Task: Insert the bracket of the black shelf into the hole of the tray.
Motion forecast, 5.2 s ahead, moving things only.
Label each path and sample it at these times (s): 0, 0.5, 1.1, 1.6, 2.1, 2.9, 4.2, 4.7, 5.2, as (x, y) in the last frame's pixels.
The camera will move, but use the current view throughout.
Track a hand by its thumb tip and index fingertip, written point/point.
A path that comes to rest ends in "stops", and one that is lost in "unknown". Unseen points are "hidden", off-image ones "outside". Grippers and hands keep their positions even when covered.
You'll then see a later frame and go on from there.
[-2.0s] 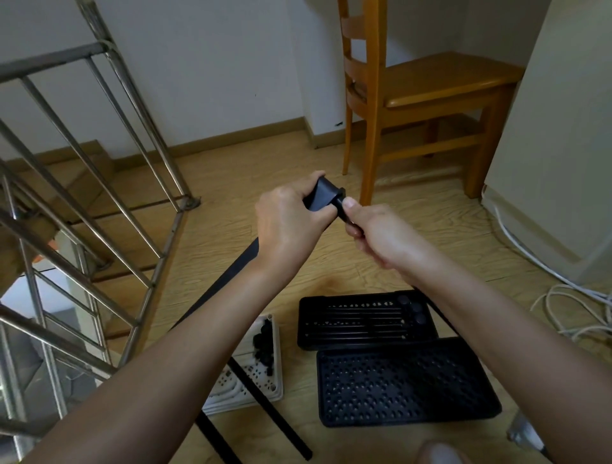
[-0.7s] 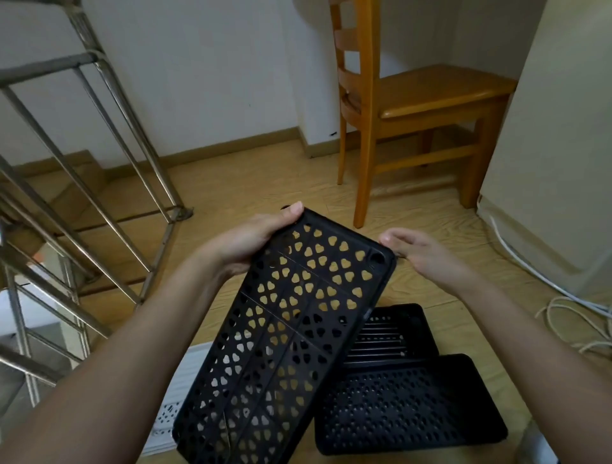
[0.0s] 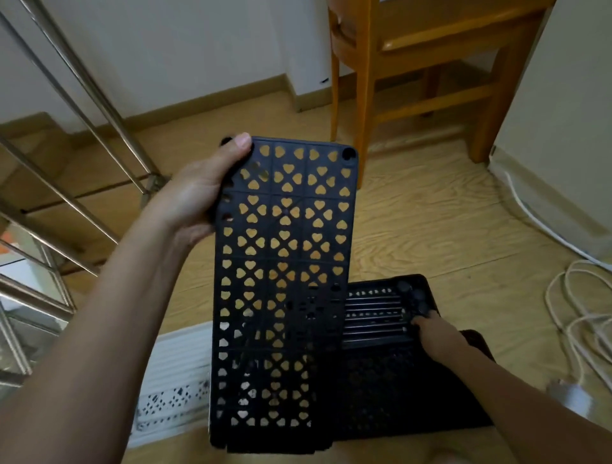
black perforated tray with four rods: (284, 292) (282, 288) (265, 323) (253, 318) (263, 339) (292, 383) (251, 371) (266, 362) (293, 378)
black caster wheel: hidden hidden (417, 232) (468, 162) (463, 184) (435, 208) (381, 289) (390, 340) (403, 369)
left hand: (251, 143)/(265, 153) (273, 169)/(271, 174) (283, 188)/(276, 193) (259, 158)/(256, 158) (314, 205)/(303, 184) (391, 199)/(358, 169) (347, 235)/(328, 188) (363, 274)/(325, 191) (364, 271)/(327, 188)
right hand: (421, 327)/(413, 319) (431, 319)/(426, 326) (414, 251)/(400, 205) (468, 200)/(432, 151) (399, 234)/(416, 182) (372, 192)/(407, 149) (410, 220)/(335, 232) (369, 242)/(325, 145) (405, 225)/(349, 160)

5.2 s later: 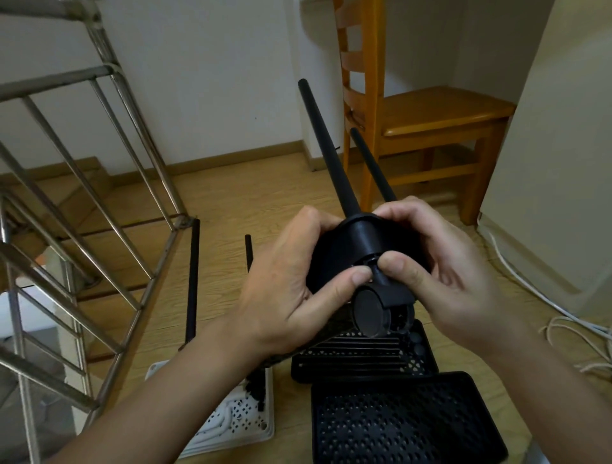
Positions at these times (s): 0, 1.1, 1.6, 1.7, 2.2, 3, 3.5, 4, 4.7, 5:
black perforated tray with four rods: (335, 311) (342, 311) (342, 271) (329, 275) (287, 270) (275, 281) (281, 283) (297, 302) (316, 312) (322, 309)
black caster wheel: (382, 306) (342, 278) (269, 270) (254, 306) (227, 298) (218, 308) (223, 312) (234, 327) (260, 347) (271, 351)
black caster wheel: hidden hidden hidden hidden hidden (410, 353) (417, 348) (387, 268) (362, 285) (371, 282)
left hand: (367, 264)/(352, 231) (337, 253)/(349, 210) (254, 186)/(273, 200) (288, 214)/(294, 217) (298, 245)/(289, 221) (284, 249)/(275, 235) (291, 248)/(280, 236) (313, 258)/(301, 237) (350, 281)/(333, 247) (352, 276)/(336, 244)
right hand: (381, 243)/(362, 220) (362, 236)/(354, 197) (369, 269)/(361, 234) (351, 278)/(343, 246) (407, 319)/(403, 312) (422, 366)/(413, 361) (410, 348)/(419, 346) (382, 283)/(379, 252) (345, 320)/(361, 269) (355, 319)/(372, 271)

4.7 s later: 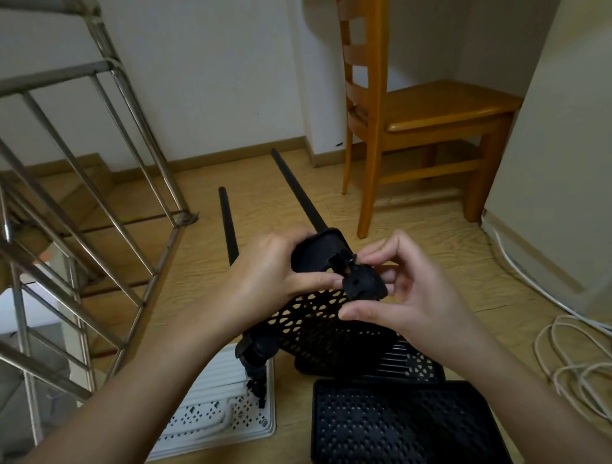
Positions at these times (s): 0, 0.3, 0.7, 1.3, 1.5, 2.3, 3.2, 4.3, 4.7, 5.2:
black perforated tray with four rods: (316, 311) (322, 308) (326, 308) (317, 274) (333, 280) (332, 295) (342, 268) (278, 302) (282, 309) (285, 317)
black caster wheel: (258, 346) (269, 351) (278, 353) (272, 338) (275, 356) (267, 395) (256, 349) hidden hidden (229, 366)
black caster wheel: (363, 283) (373, 281) (372, 289) (356, 299) (365, 321) (371, 338) (264, 260) (176, 339) (182, 331) (177, 338)
black caster wheel: hidden hidden hidden hidden hidden hidden hidden hidden (415, 345) (422, 357)
left hand: (351, 280)/(334, 245) (353, 275)/(337, 242) (368, 279)/(338, 242) (349, 281)/(330, 245) (365, 293)/(353, 248) (363, 284)/(334, 276) (237, 209)/(278, 232) (341, 275)/(334, 244) (339, 291)/(336, 262) (343, 282)/(338, 263)
right hand: (345, 320)/(363, 268) (355, 319)/(374, 269) (352, 321)/(372, 275) (378, 274)/(367, 252) (367, 278)/(347, 218) (370, 276)/(343, 233) (421, 251)/(433, 227) (372, 271)/(366, 269) (422, 357)/(416, 330) (420, 366)/(422, 350)

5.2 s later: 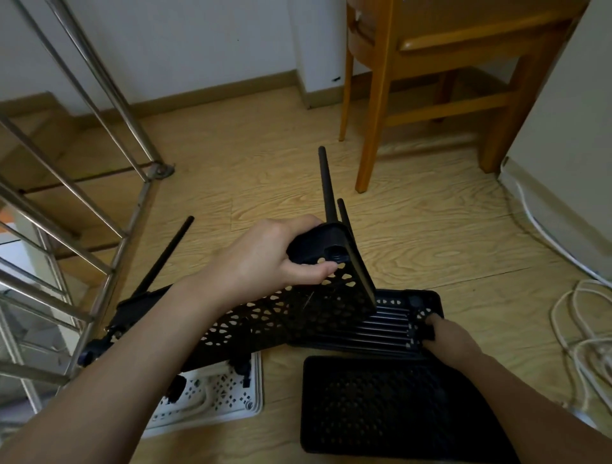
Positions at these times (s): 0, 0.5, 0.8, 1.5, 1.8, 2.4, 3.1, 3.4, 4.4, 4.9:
black perforated tray with four rods: (258, 311) (255, 347) (252, 390) (271, 365) outside (371, 461) (357, 364) (361, 242) (288, 263) (278, 284)
black caster wheel: (175, 387) outside outside outside outside hidden (347, 430) (381, 387) (344, 318) hidden
black caster wheel: (94, 352) outside outside hidden hidden hidden outside (280, 407) (291, 337) (286, 358)
black caster wheel: (427, 330) (426, 266) (407, 318) (432, 376) outside hidden (352, 274) (260, 198) (193, 308) (178, 320)
left hand: (341, 262)/(334, 233) (346, 263)/(332, 228) (374, 281)/(348, 234) (409, 305)/(371, 225) (509, 397)/(439, 250) unknown
right hand: (424, 340)/(427, 322) (422, 279)/(419, 254) (394, 361)/(393, 308) (492, 389)/(437, 310) unknown

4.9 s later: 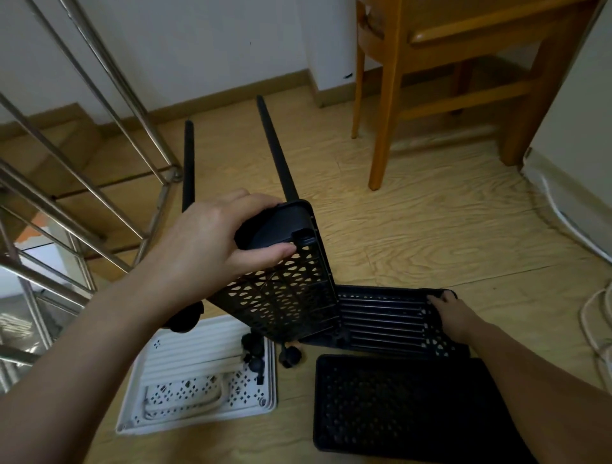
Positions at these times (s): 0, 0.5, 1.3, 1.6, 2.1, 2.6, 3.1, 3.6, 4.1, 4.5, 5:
black perforated tray with four rods: (282, 282) (279, 299) (299, 362) (320, 367) (330, 397) (336, 413) (336, 418) (345, 457) (357, 453) (351, 447) (348, 429)
black caster wheel: (290, 356) (303, 392) outside outside outside outside hidden hidden hidden hidden outside
black caster wheel: (185, 318) (169, 342) (169, 430) (180, 429) (159, 447) outside outside outside outside outside outside
black caster wheel: (435, 301) (437, 313) (420, 335) (437, 386) (425, 445) (427, 461) (415, 452) outside outside outside outside
left hand: (296, 247)/(291, 201) (308, 254)/(289, 218) (379, 308)/(330, 230) (386, 312)/(351, 230) (380, 335)/(350, 257) (390, 346)/(361, 262) (396, 346)/(363, 273) (385, 353)/(356, 288) (416, 338)/(367, 284) (407, 327)/(374, 281) (383, 352)/(361, 277)
right hand: (438, 314)/(432, 291) (425, 320)/(434, 309) (360, 338)/(423, 320) (371, 386)/(429, 341) (368, 427)/(419, 374) (421, 365)/(354, 231) (398, 300)/(341, 224) (401, 337)/(341, 223) (414, 307)/(356, 228) (403, 302)/(348, 226) (384, 321)/(340, 235)

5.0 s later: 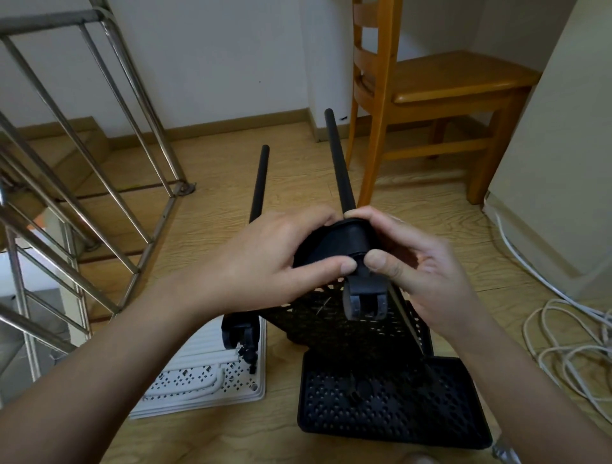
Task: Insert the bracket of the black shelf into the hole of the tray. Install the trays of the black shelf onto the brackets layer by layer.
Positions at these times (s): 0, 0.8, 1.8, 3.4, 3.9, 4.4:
black perforated tray with four rods: (339, 311) (295, 290) (255, 266) (310, 405) (370, 438) (363, 416)
black caster wheel: (426, 378) (333, 312) (311, 276) (417, 440) (466, 456) (459, 454)
black caster wheel: (365, 295) (268, 321) (235, 298) outside outside outside
black perforated tray: (390, 399) (391, 396) (387, 317) (502, 226) (486, 235) (398, 279)
black perforated tray: hidden hidden (371, 341) (395, 366) stops
left hand: (358, 261)/(350, 240) (272, 306)/(278, 282) (235, 296)/(240, 268) (234, 422)/(243, 399) outside/(318, 439) (250, 374)/(262, 363)
right hand: (360, 253)/(340, 217) (384, 423)/(366, 413) (386, 340)/(389, 342) (504, 233)/(525, 239) (487, 249)/(492, 251) (416, 315)/(412, 312)

